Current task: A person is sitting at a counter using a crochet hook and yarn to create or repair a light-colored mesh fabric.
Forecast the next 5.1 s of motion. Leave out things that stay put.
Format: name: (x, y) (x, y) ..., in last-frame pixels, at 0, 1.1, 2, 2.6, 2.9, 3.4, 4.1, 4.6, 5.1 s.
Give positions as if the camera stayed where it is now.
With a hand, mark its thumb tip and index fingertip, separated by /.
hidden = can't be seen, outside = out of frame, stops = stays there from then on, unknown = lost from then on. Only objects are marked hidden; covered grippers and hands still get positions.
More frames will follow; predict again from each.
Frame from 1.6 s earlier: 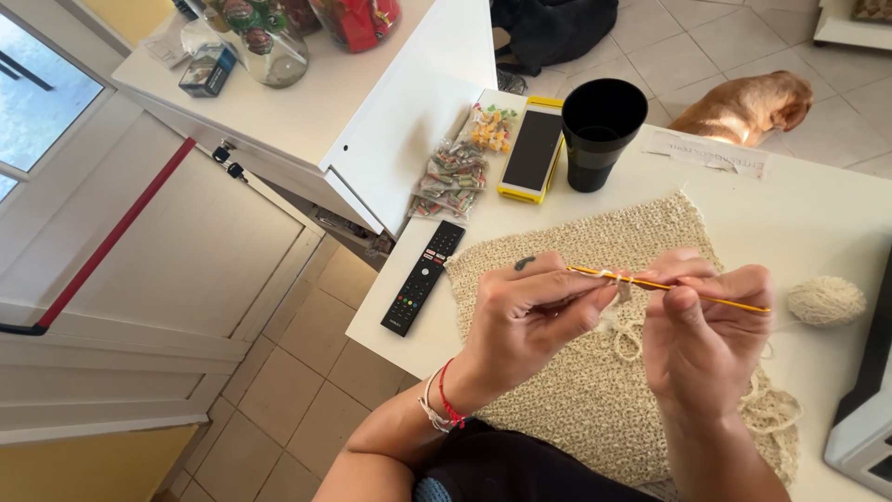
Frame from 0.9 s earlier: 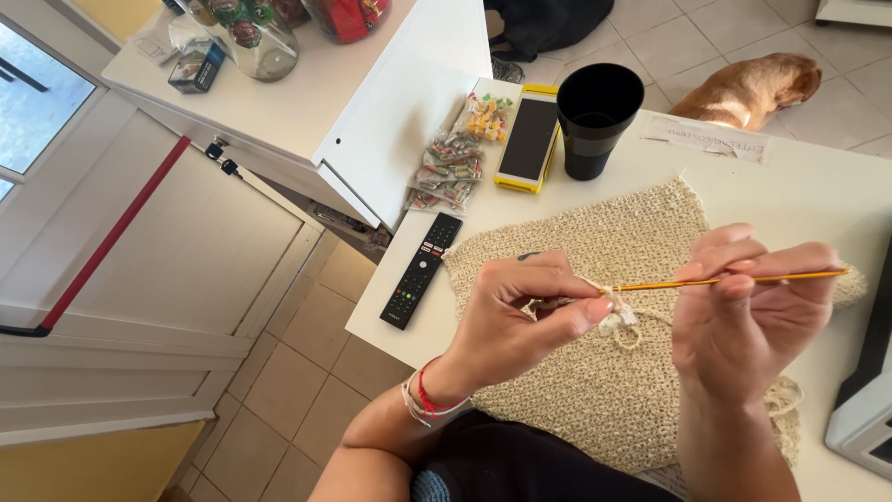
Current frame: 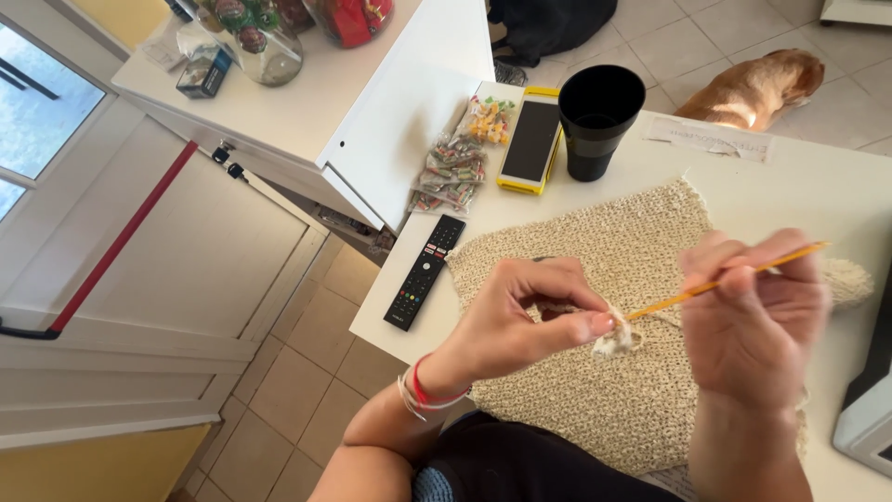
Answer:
gold crochet hook: (725, 282) (754, 317) (691, 288) (687, 272) (677, 305) (667, 292) (714, 274) (688, 281) (743, 337)
cream crocheted yarn chain: (617, 333) (645, 307) (643, 298) (642, 299) (634, 301) (629, 296) (603, 328) (632, 308) (638, 320)
left hand: (607, 323)/(615, 323) (609, 300)/(620, 280) (612, 299)/(622, 279) (602, 300)/(612, 282) (590, 270)/(590, 240) (605, 297)/(613, 271) (586, 325)/(596, 318) (601, 308)/(617, 296) (602, 304)/(619, 294)
right hand: (734, 275)/(742, 272) (751, 320)/(780, 311) (704, 291)/(718, 293) (715, 262)/(720, 276) (693, 302)/(678, 303) (662, 303)/(688, 301) (733, 265)/(738, 263) (715, 281)/(693, 281) (748, 351)/(762, 330)

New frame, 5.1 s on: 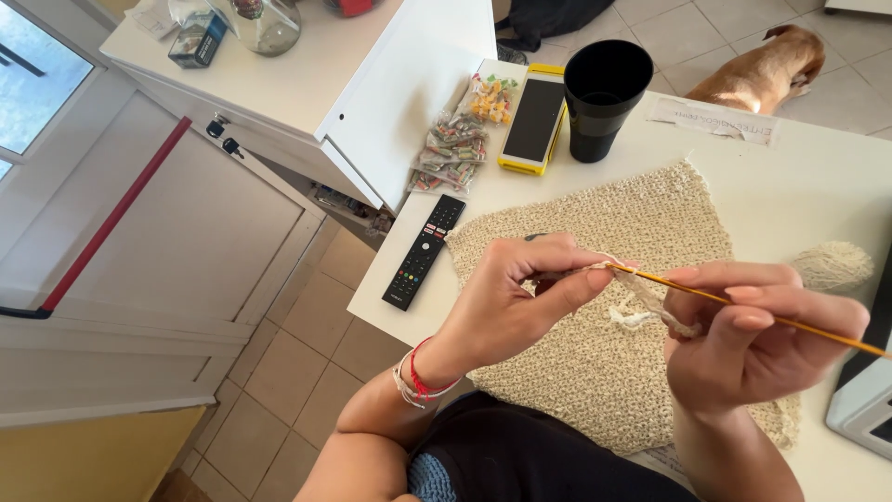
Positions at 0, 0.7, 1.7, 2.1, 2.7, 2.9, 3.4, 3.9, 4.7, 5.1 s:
gold crochet hook: (748, 308) (639, 298) (647, 294) (662, 256) (696, 241) (656, 248) (727, 283) (622, 328) (693, 238) (707, 296)
cream crocheted yarn chain: (641, 293) (606, 274) (607, 275) (622, 267) (603, 304) (604, 295) (614, 284) (597, 265) (589, 275) (602, 262)
left hand: (605, 277)/(623, 268) (594, 251)/(601, 244) (582, 235)/(581, 222) (592, 269)/(599, 253) (580, 300)/(593, 295) (586, 293)/(599, 283) (592, 281)/(605, 256) (580, 260)/(576, 249) (574, 265)/(588, 256) (600, 249)/(592, 213)
right hand: (754, 321)/(767, 302) (632, 289)/(636, 282) (640, 283)/(652, 284) (670, 266)/(685, 260) (707, 232)/(714, 230) (678, 234)/(681, 237) (722, 286)/(756, 277) (605, 308)/(625, 320) (708, 228)/(719, 235) (701, 297)/(737, 295)

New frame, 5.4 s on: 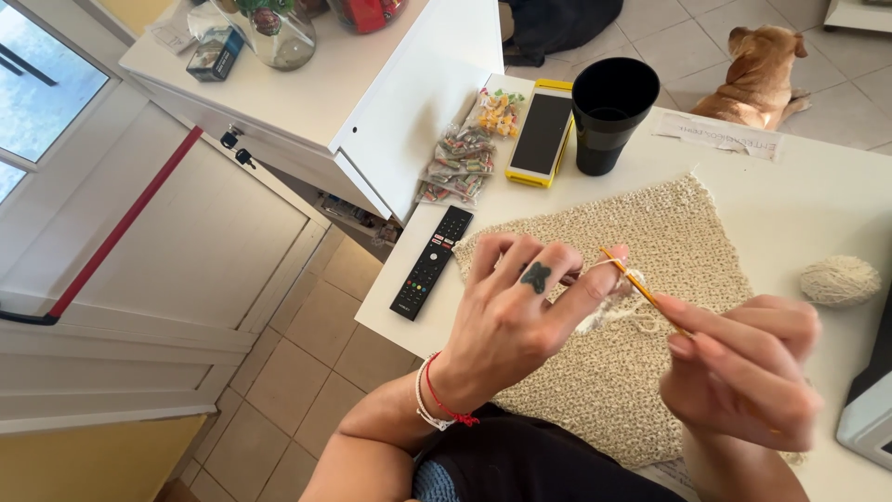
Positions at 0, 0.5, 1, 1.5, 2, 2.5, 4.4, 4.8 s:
gold crochet hook: (683, 332) (685, 283) (711, 285) (722, 278) (675, 270) (813, 262) hidden (796, 407)
cream crocheted yarn chain: (623, 289) (627, 292) (621, 314) (596, 330) (602, 309) (678, 263) (692, 249) (664, 398)
left hand: (605, 267)/(615, 257) (616, 291)/(622, 260) (606, 300)/(606, 294) (579, 319)/(590, 319) (602, 291)/(606, 285) (705, 197)/(687, 214) unknown
right hand: (680, 330)/(691, 340) (697, 292)/(721, 291) (726, 291)/(738, 279) (735, 278)/(742, 268) (681, 270)/(672, 266) (760, 290)/(743, 217) outside (700, 432)/(752, 303)

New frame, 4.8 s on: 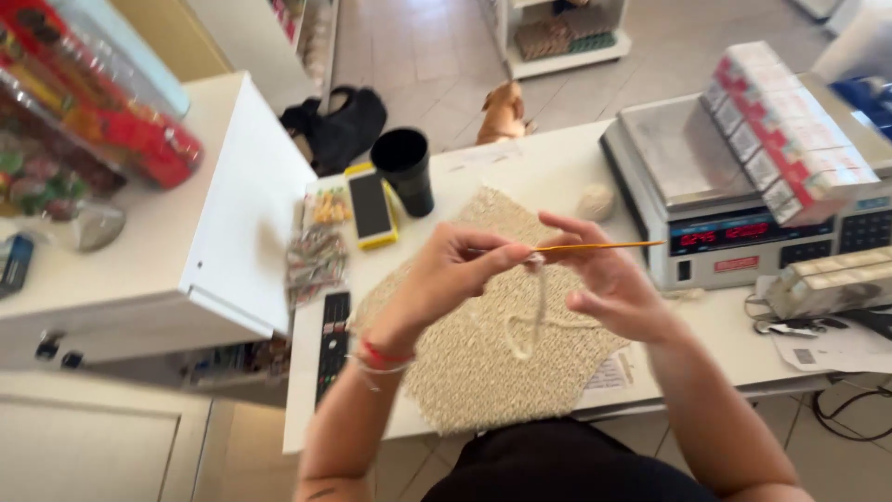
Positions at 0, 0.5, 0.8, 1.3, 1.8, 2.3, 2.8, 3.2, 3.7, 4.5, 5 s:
gold crochet hook: (595, 247) (564, 233) (573, 220) (569, 236) (568, 258) (550, 254) (566, 224) (579, 228) (556, 243) (554, 239) (542, 238)
cream crocheted yarn chain: (538, 296) (525, 270) (519, 247) (513, 246) (513, 251) (515, 260) (527, 251) (527, 256) (513, 254) (511, 271) (510, 274)
left hand: (530, 252)/(534, 252) (496, 261)/(504, 254) (484, 248)/(501, 244) (482, 243)/(495, 237) (486, 242)/(497, 236) (493, 254)/(499, 240) (492, 262)/(498, 245) (489, 265)/(498, 254) (485, 256)/(482, 243) (501, 271)/(497, 265) (500, 278)/(499, 272)
right hand: (570, 302)/(547, 214) (549, 234)/(556, 240) (556, 219)/(578, 219) (543, 230)/(573, 233) (540, 253)/(563, 252) (533, 251)/(545, 254) (557, 216)/(568, 224) (564, 224)/(589, 223) (539, 242)/(554, 243) (548, 238)/(557, 240) (545, 232)/(549, 233)

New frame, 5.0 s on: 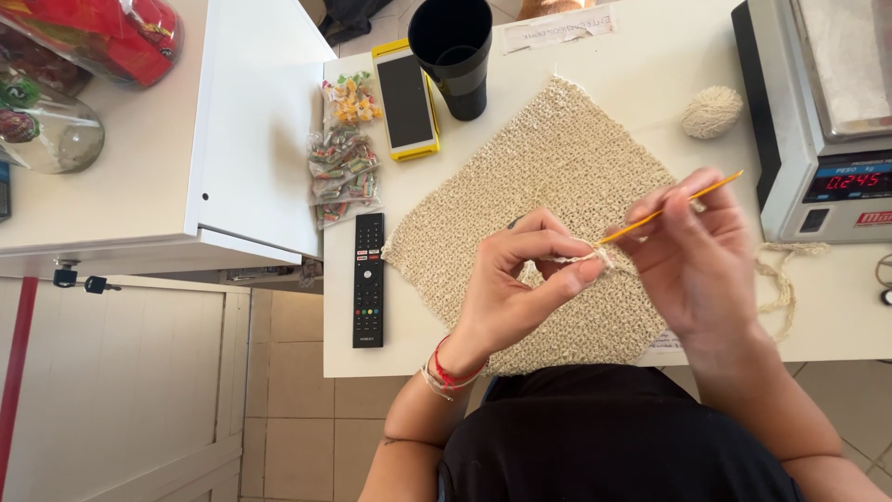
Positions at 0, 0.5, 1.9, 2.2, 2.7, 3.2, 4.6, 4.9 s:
gold crochet hook: (668, 211) (734, 243) (663, 276) (718, 229) (685, 286) (656, 259) (761, 266) (693, 261)
cream crocheted yarn chain: (613, 261) (636, 271) (618, 271) (639, 257) (615, 262) (616, 270) (635, 279) (629, 270)
left hand: (601, 271)/(600, 260) (603, 268)/(610, 250) (602, 271)/(608, 254) (594, 269)/(600, 253) (588, 246)/(582, 230) (599, 265)/(600, 252) (599, 291)/(603, 274) (612, 291)/(613, 261)
right hand: (675, 204)/(680, 205) (724, 242)/(739, 234) (631, 271)/(655, 262) (710, 225)/(724, 223) (658, 267)/(657, 274) (654, 266)/(669, 260) (751, 260)/(775, 255) (696, 265)/(697, 254)

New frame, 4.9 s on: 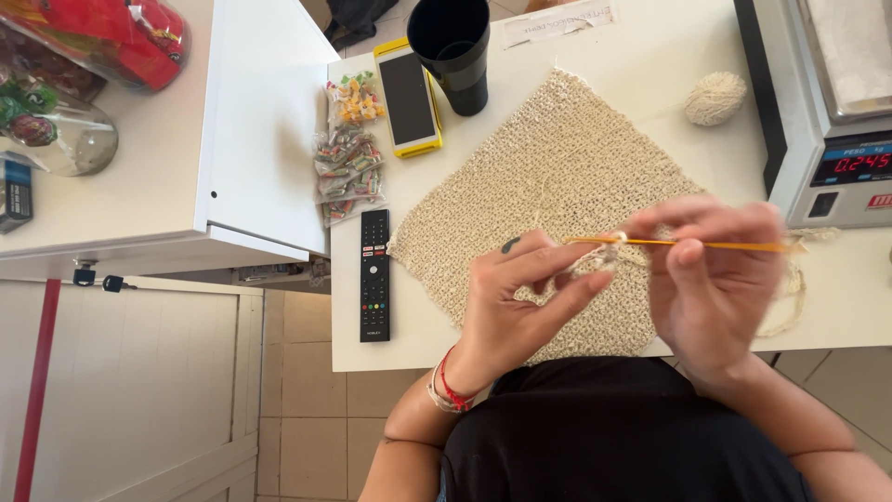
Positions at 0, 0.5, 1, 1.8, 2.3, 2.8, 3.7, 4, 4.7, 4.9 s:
gold crochet hook: (683, 244) (689, 228) (654, 210) (726, 249) (641, 262) (708, 212) (638, 244) (678, 216) (648, 229) (702, 236)
cream crocheted yarn chain: (620, 255) (628, 252) (617, 241) (630, 254) (608, 254) (623, 249) (601, 255) (605, 258) (597, 255) (615, 260)
left hand: (605, 277)/(604, 246) (600, 281)/(602, 238) (589, 262)/(598, 246) (579, 255)/(595, 239) (580, 259)/(593, 240) (566, 249)/(585, 230) (578, 249)/(579, 234) (574, 264)/(574, 253) (583, 271)/(588, 256) (581, 268)/(585, 254)
right hand: (685, 247)/(687, 237) (692, 225)/(673, 228) (660, 199)/(653, 218) (696, 246)/(717, 236) (614, 256)/(634, 253) (705, 205)/(726, 205) (617, 248)/(635, 243) (682, 221)/(688, 212) (661, 225)/(665, 222) (695, 238)/(710, 226)

